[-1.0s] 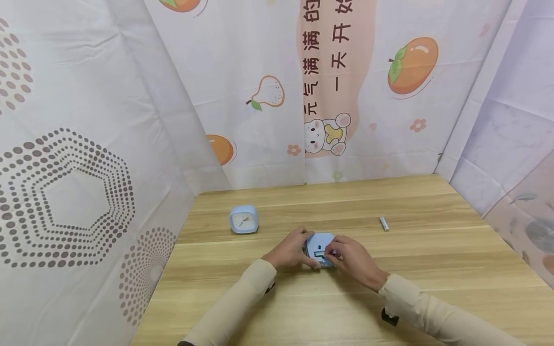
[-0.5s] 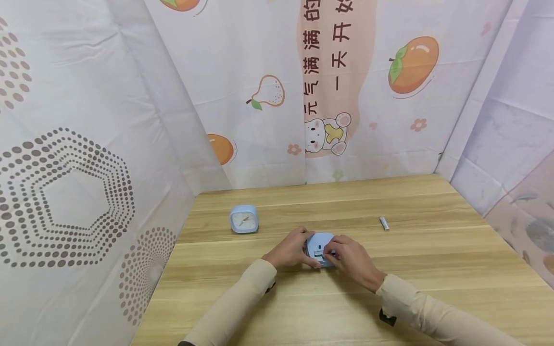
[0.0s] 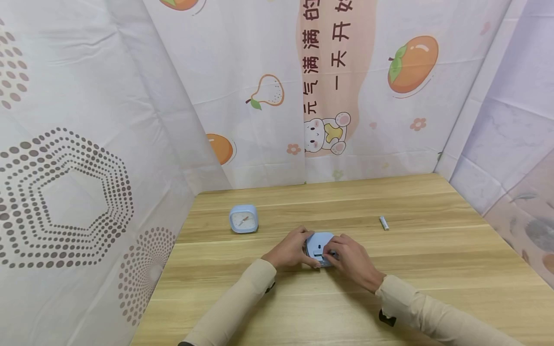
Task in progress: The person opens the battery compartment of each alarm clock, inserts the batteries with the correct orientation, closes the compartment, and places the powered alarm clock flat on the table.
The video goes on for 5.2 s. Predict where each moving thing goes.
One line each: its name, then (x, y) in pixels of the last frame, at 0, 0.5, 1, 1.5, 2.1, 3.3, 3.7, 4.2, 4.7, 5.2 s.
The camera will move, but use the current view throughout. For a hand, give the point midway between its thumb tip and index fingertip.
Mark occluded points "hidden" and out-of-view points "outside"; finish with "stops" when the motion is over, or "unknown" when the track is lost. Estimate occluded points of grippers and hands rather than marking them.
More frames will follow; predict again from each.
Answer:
left hand: (318, 250) (317, 250) (318, 251) (317, 252) (319, 252) (321, 239) (320, 237) (320, 235) (322, 239) (319, 246)
right hand: (323, 260) (324, 261) (324, 261) (326, 262) (326, 261) (327, 245) (332, 241) (336, 243) (329, 243) (326, 244)

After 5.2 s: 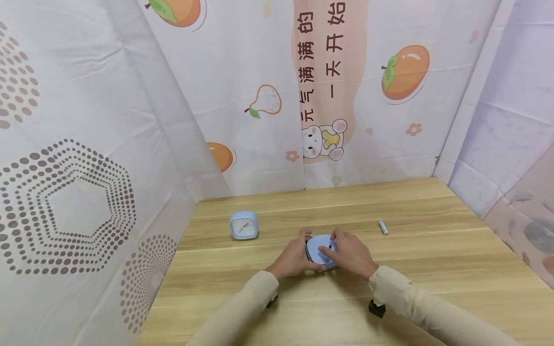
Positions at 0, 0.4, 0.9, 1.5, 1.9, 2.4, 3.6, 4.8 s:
light blue alarm clock: (319, 250) (319, 251) (318, 253) (321, 244) (323, 245) (330, 246) (327, 247) (332, 233)
left hand: (318, 250) (313, 253) (307, 254) stops
right hand: (325, 248) (317, 246) (316, 250) (316, 237) (318, 244) (331, 244) (335, 246) (343, 228)

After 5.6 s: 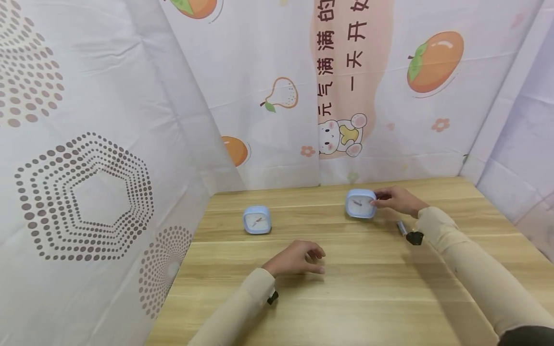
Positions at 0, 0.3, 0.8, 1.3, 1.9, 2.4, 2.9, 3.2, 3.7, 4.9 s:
light blue alarm clock: (257, 220) (257, 220) (257, 220) (257, 220) (257, 220) (257, 220) (257, 220) (257, 220) (257, 220) (272, 203)
left hand: (324, 267) (324, 268) (323, 268) (323, 268) (323, 269) (319, 265) (294, 243) (280, 235) (256, 222) (258, 207)
right hand: (372, 198) (372, 196) (372, 194) (373, 193) (376, 194) (380, 196) (387, 214) (382, 228) (364, 256) (354, 285)

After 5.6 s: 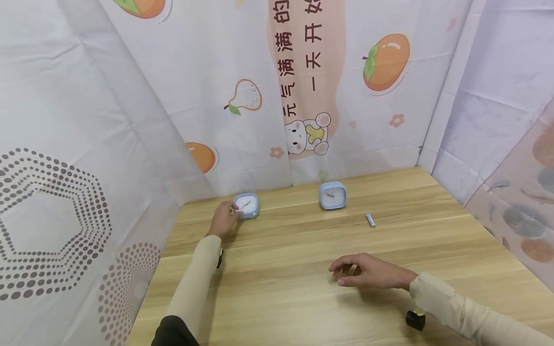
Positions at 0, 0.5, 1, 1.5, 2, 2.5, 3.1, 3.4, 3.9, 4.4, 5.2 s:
light blue alarm clock: (247, 206) (248, 204) (248, 203) (250, 206) (248, 208) (250, 216) (275, 225) (290, 232) (300, 239) stops
left hand: (236, 213) (237, 211) (241, 201) (245, 205) (242, 211) (245, 218) (271, 228) (285, 235) (296, 245) (298, 244) (299, 239)

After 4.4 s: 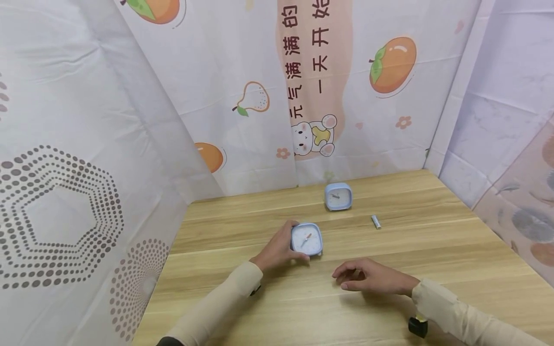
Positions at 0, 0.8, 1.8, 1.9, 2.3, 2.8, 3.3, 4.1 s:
light blue alarm clock: (306, 240) (305, 239) (306, 240) (307, 240) (310, 241) (306, 243) (309, 244) (312, 252)
left hand: (303, 243) (304, 238) (311, 235) (312, 235) (315, 240) (307, 244) (309, 245) (310, 253)

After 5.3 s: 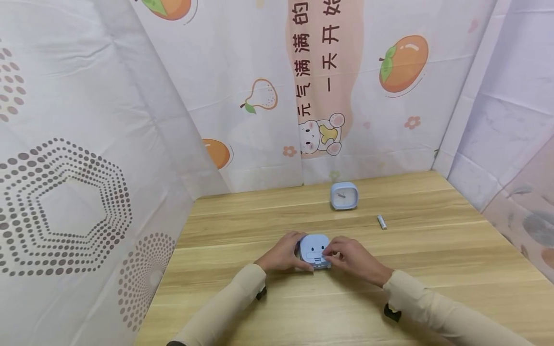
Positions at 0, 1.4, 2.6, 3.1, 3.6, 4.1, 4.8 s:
light blue battery cover: (316, 259) (314, 258) (313, 257) (313, 257) (318, 254) (323, 249) (333, 251)
right hand: (323, 261) (318, 263) (318, 261) (318, 260) (321, 255) (326, 254) (337, 254)

